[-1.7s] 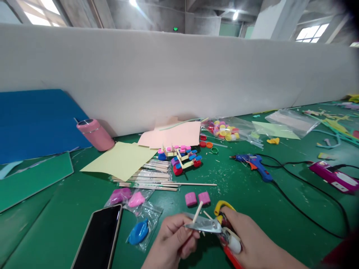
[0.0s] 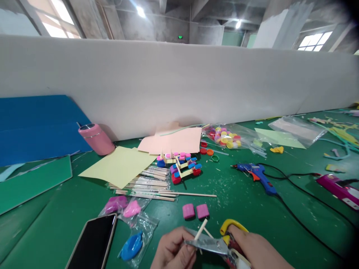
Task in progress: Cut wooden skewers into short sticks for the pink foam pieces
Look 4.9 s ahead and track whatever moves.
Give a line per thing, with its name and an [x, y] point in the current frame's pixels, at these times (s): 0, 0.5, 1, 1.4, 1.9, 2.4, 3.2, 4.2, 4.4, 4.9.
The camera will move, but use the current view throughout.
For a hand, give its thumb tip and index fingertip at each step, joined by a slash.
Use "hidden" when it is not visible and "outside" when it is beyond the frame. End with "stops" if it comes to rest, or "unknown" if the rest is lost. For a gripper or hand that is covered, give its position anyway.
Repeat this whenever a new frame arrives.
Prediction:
scissors with red and yellow handles: [230, 253] [231, 256] [230, 255] [229, 255] [226, 249] [226, 250] [226, 251] [223, 246] [222, 244] [220, 245]
long wooden skewer: hidden [196, 241] [194, 237] [195, 237] [191, 232] [190, 231] [191, 235] [188, 231] [188, 229] [186, 227]
right hand: [228, 264]/[227, 247] outside/[235, 259] outside/[232, 257] outside/[232, 254] [231, 263]/[230, 251] [227, 263]/[229, 254] [227, 264]/[229, 255] [225, 261]/[227, 251] [223, 260]/[224, 246] [220, 263]/[222, 250]

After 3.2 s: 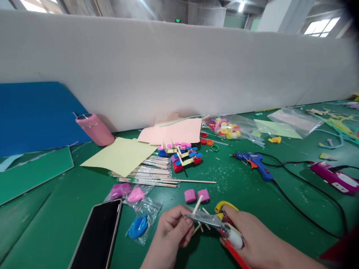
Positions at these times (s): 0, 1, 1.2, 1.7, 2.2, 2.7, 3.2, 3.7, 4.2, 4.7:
scissors with red and yellow handles: [224, 228] [222, 224] [221, 222] [219, 223] [221, 224] [219, 222] [219, 220] [221, 220] [222, 220] [225, 213]
long wooden skewer: [193, 214] [190, 211] [190, 210] [188, 208] [188, 211] [187, 208] [188, 206] [190, 209] [191, 208] [195, 199]
left hand: [194, 215]/[195, 227] [192, 213]/[195, 224] [191, 213]/[194, 222] [186, 214]/[190, 227] [190, 212]/[192, 221] [189, 210]/[190, 218] [191, 210]/[191, 219] [191, 210]/[193, 217] [193, 209]/[194, 220] [199, 201]/[200, 211]
right hand: [225, 238]/[227, 231] [223, 236]/[225, 228] [221, 236]/[223, 224] [219, 238]/[221, 227] [222, 236]/[224, 227] [222, 234]/[223, 226] [220, 233]/[223, 224] [220, 234]/[224, 224] [221, 235]/[224, 224] [223, 226]/[227, 217]

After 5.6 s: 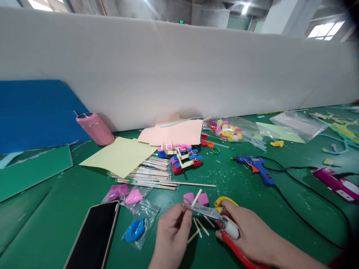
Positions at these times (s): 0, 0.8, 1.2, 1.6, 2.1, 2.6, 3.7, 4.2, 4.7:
scissors with red and yellow handles: [222, 220] [216, 225] [218, 222] [234, 201] [242, 193] stops
long wooden skewer: [192, 207] [186, 207] [186, 206] [170, 196] [184, 219] [181, 219] [181, 225] [183, 223] [187, 225]
left hand: [193, 211]/[195, 220] [186, 215]/[191, 214] [187, 214]/[191, 217] [173, 199]/[175, 202] [196, 216]/[200, 213] [195, 217]/[199, 210] [192, 222]/[198, 215] [196, 223]/[202, 221] [202, 221]/[208, 227]
right hand: [221, 234]/[225, 225] [216, 239]/[219, 231] [217, 236]/[219, 226] [232, 216]/[235, 204] [244, 202]/[241, 188] [203, 212]/[199, 214] [204, 213]/[202, 218] [207, 217]/[214, 227] [209, 221]/[213, 236]

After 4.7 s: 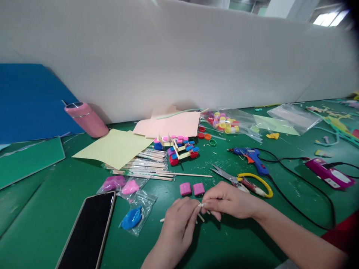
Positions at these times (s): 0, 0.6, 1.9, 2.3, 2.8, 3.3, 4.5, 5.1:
scissors with red and yellow handles: [237, 182] [237, 182] [237, 184] [241, 185] [219, 206] [219, 210] [222, 213] [227, 204]
long wooden skewer: [182, 212] [183, 195] [176, 200] stops
short wooden stick: hidden [198, 197] [163, 190] [184, 194] [184, 199] [183, 202] [183, 205] [189, 202]
left hand: [196, 208]/[202, 214] [186, 199]/[191, 196] [166, 184]/[170, 186] [186, 194]/[190, 193] [187, 199]/[191, 202] [186, 201]/[191, 208] [189, 204]/[195, 211] [190, 201]/[196, 211]
right hand: [204, 208]/[207, 222] [198, 194]/[196, 212] [252, 198]/[244, 180] [254, 202]/[248, 183] [226, 234]/[218, 193] [229, 241]/[218, 196] [222, 229]/[227, 218] [221, 222]/[228, 213]

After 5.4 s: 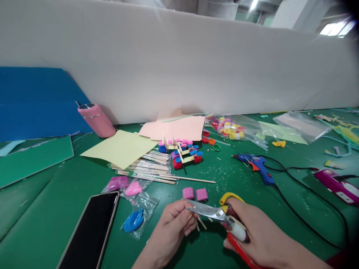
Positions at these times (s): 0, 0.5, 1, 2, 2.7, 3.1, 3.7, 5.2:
scissors with red and yellow handles: [228, 220] [229, 224] [235, 198] [242, 192] stops
short wooden stick: [188, 209] [190, 212] [191, 204] [187, 197] [187, 217] [188, 216] [189, 220] [184, 208]
short wooden stick: [203, 223] [203, 223] [203, 223] [203, 223] [195, 221] [189, 219] [190, 222] [187, 213]
left hand: [192, 208]/[198, 218] [193, 212]/[199, 224] [190, 201]/[196, 211] [188, 198]/[189, 201] [190, 207]/[188, 217] [190, 207]/[190, 214] [192, 209]/[191, 217] [190, 207]/[189, 217]
right hand: [228, 241]/[234, 226] [226, 243]/[233, 228] [235, 207]/[238, 202] [204, 224]/[203, 223] [204, 216]/[202, 218] [190, 215]/[190, 209] [192, 218]/[182, 206] [206, 214]/[199, 212]

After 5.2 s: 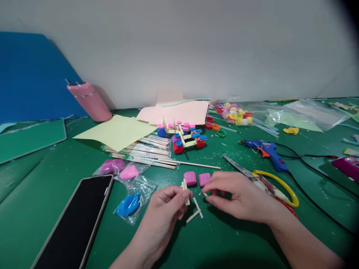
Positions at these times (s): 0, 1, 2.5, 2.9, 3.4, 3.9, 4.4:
short wooden stick: [184, 192] [188, 196] [189, 199] [189, 198] [187, 197] [199, 209] [187, 198]
short wooden stick: [187, 192] [191, 195] [192, 198] [192, 198] [190, 197] [205, 212] [193, 197]
short wooden stick: [197, 207] [196, 195] [195, 198] [195, 198] [193, 197] [203, 198] [215, 187]
left hand: [191, 190]/[190, 201] [195, 194]/[193, 208] [198, 198]/[195, 210] [197, 196]/[194, 208] [196, 196]/[192, 208] [210, 210]/[201, 224] [196, 196]/[192, 208]
right hand: [210, 199]/[202, 197] [198, 211]/[191, 186] [195, 219]/[185, 183] [194, 217]/[186, 183] [201, 199]/[191, 183] [205, 178]/[205, 187] [201, 205]/[195, 179]

